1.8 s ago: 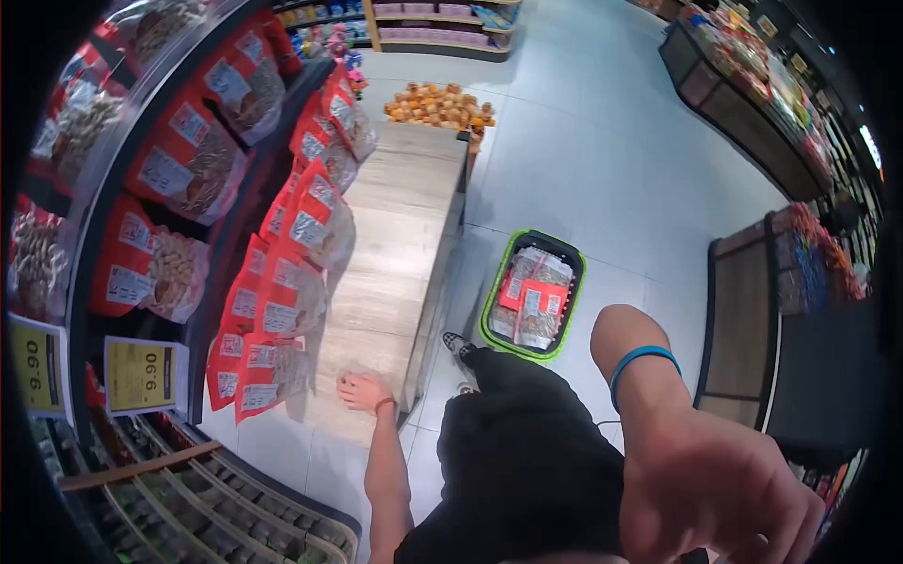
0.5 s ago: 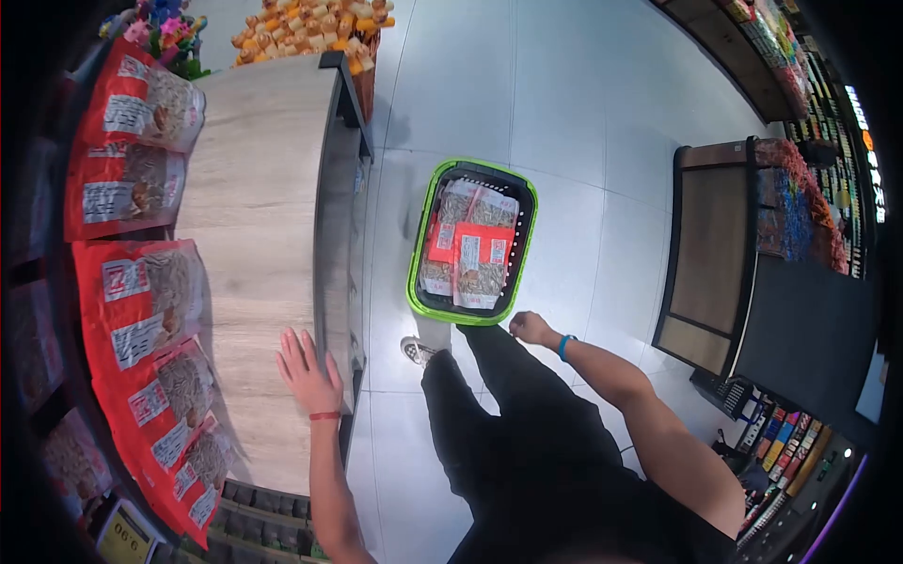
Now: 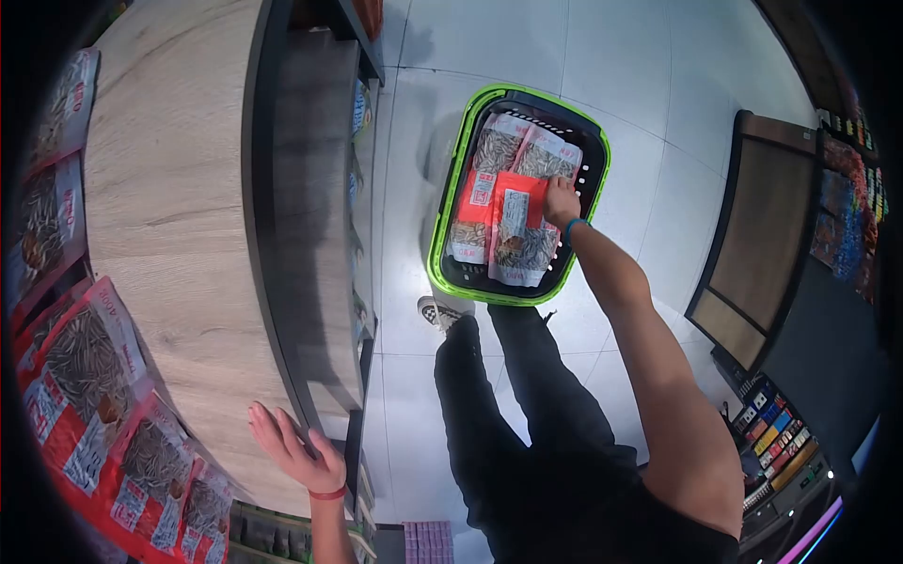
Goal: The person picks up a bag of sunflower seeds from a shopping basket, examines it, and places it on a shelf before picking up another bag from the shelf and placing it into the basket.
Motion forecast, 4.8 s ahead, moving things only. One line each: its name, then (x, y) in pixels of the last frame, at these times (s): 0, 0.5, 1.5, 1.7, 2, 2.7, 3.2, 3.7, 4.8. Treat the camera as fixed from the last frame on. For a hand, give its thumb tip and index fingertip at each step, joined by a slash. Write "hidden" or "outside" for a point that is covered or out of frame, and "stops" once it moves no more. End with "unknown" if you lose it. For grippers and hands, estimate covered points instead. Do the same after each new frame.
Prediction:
red sunflower seed bag: (523, 230) (528, 240) outside outside outside outside outside outside outside
left hand: (306, 432)/(276, 408) (309, 438)/(279, 414) outside outside outside outside outside outside outside
right hand: (549, 197)/(553, 181) (541, 207)/(532, 193) outside unknown

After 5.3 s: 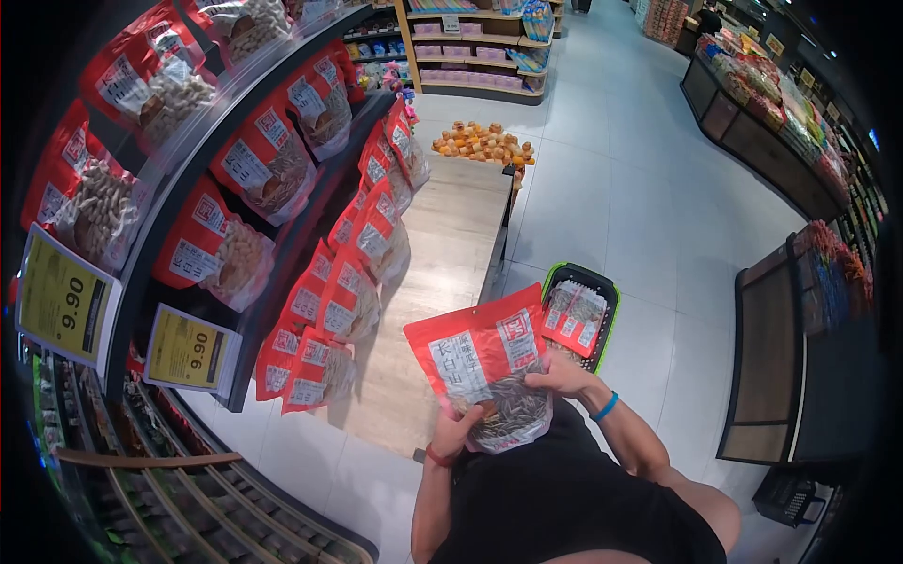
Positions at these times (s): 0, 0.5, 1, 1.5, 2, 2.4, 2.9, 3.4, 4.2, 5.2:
red sunflower seed bag: (487, 369) (484, 379) (477, 385) (463, 311) (469, 256) (436, 193) (415, 196) stops
left hand: (482, 410)/(482, 394) (472, 422)/(469, 392) (461, 412)/(461, 387) (458, 327)/(448, 307) (443, 297)/(427, 282) (415, 358)/(395, 349) stops
right hand: (527, 381)/(509, 367) (526, 380)/(508, 361) (518, 373)/(497, 358) (493, 254)/(506, 218) (484, 200)/(474, 198) (440, 154)/(434, 154) (412, 156)/(405, 157) (406, 158)/(400, 158) (437, 150)/(427, 132) (599, 376)/(602, 381)

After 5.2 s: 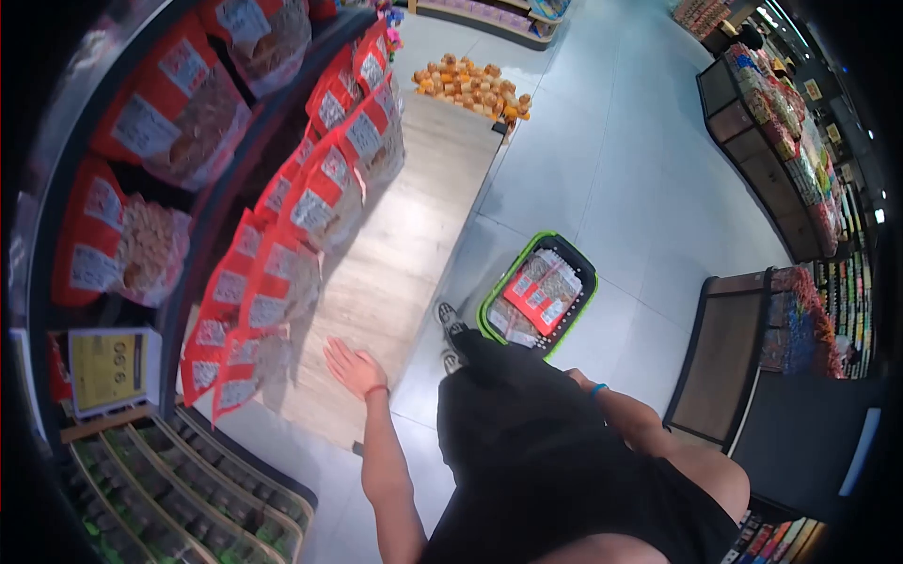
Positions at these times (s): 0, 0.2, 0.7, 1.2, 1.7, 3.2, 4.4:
red sunflower seed bag: (555, 298) (555, 298) (555, 298) (546, 286) (559, 282) (503, 377) (457, 386)
left hand: (355, 353)/(336, 340) (358, 351)/(339, 338) (406, 321)/(395, 300) (446, 343)/(450, 327) (564, 352)/(562, 342) (469, 399)/(467, 373) (456, 434)/(449, 406)
right hand: (556, 381)/(558, 385) (569, 399)/(570, 401) (571, 355)/(573, 361) (527, 317)/(539, 313) (556, 303)/(559, 306) (557, 343)/(531, 360) (512, 384)/(496, 378)

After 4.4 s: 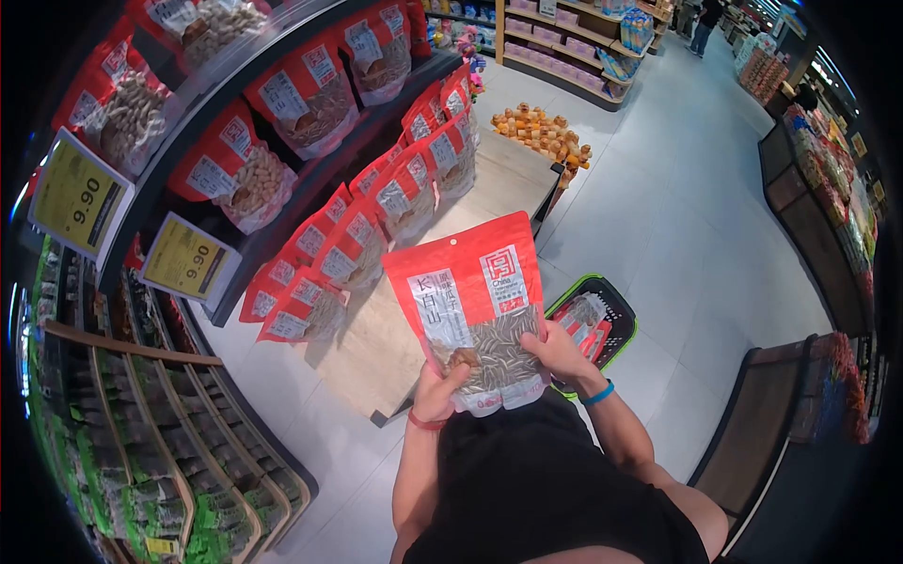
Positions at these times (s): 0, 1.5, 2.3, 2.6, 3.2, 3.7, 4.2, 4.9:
red sunflower seed bag: (474, 314) (348, 365) (364, 324) (368, 327) (395, 345) (432, 270) (488, 212) (496, 137)
left hand: (465, 366)/(466, 347) (412, 385)/(387, 383) (424, 340)/(390, 343) (428, 343)/(393, 347) (435, 356)/(410, 357) (447, 298)/(431, 287) (491, 239)/(482, 222) (418, 297)/(415, 291)
right hand: (521, 332)/(510, 333) (415, 345)/(401, 348) (391, 271)/(387, 300) (390, 277)/(384, 303) (409, 306)/(402, 317) (451, 233)/(435, 229) (521, 157)/(505, 144) (509, 108)/(500, 108)

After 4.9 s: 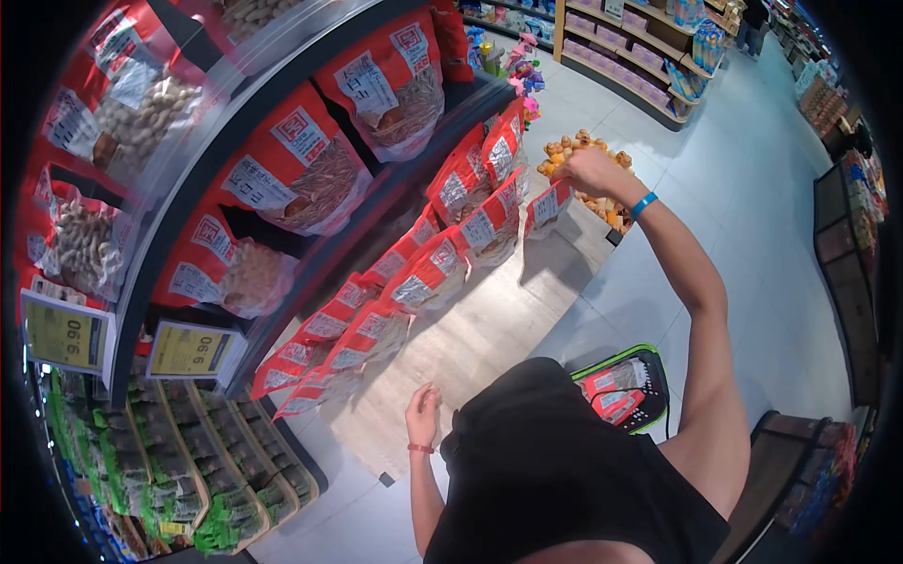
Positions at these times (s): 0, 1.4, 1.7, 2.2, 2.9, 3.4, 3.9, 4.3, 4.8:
red sunflower seed bag: (547, 209) (535, 191) stops
red sunflower seed bag: hidden hidden hidden (615, 382) (615, 382) (615, 382) (615, 382) (615, 379) (634, 422)
left hand: (433, 395)/(431, 385) (429, 424)/(432, 418) (423, 420)/(426, 418) (446, 423)/(440, 414) (468, 424)/(460, 401) (469, 418)/(463, 397) (471, 414)/(466, 395) (468, 413)/(464, 395) (471, 421)/(464, 399)
right hand: (570, 183)/(557, 180) (553, 164)/(543, 137) (593, 275)/(592, 278) (562, 428)/(566, 430) (574, 494)/(576, 496) (603, 484)/(600, 485) (591, 403)/(599, 405) (599, 401)/(600, 396) (657, 427)/(651, 426)

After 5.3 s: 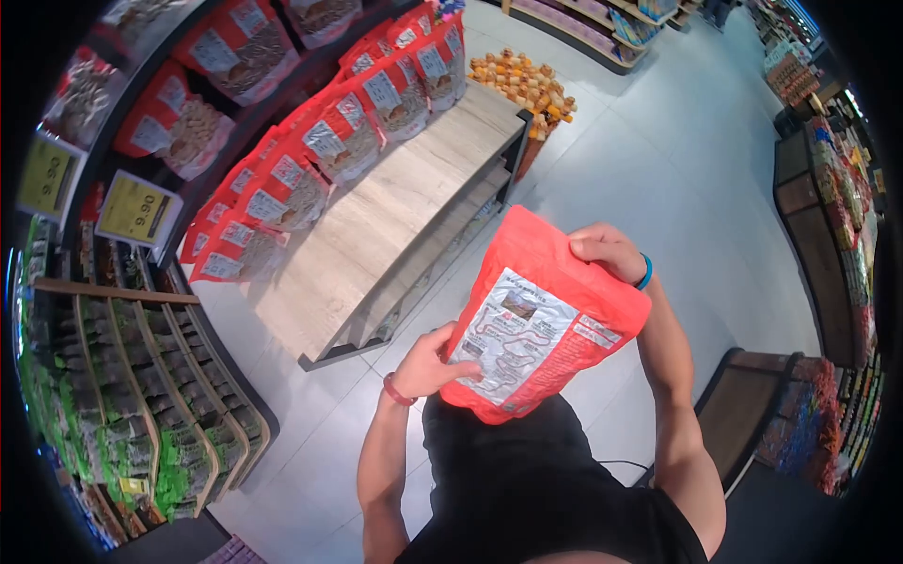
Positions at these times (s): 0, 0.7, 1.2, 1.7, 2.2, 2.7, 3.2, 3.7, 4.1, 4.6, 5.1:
red sunflower seed bag: (536, 319) (456, 326) (460, 336) (409, 353) (369, 371) (303, 366) (260, 387) (257, 379) (269, 351) (280, 337) (283, 332)
left hand: (479, 372)/(481, 329) (477, 398)/(444, 363) (480, 399)/(447, 372) (457, 434)/(412, 400) (429, 439)/(385, 411) (346, 431)/(312, 408) (266, 436)/(258, 418) (272, 418)/(263, 407) (279, 383)/(268, 383) (279, 372)/(274, 367) (277, 369)/(272, 363)
right hand: (573, 241)/(548, 256) (521, 371)/(497, 344) (519, 374)/(501, 344) (491, 394)/(466, 370) (452, 411)/(418, 378) (358, 391)/(336, 365) (262, 376)/(263, 371) (243, 357)/(245, 358) (257, 320)/(260, 322) (261, 290)/(268, 303) (271, 297)/(276, 298)

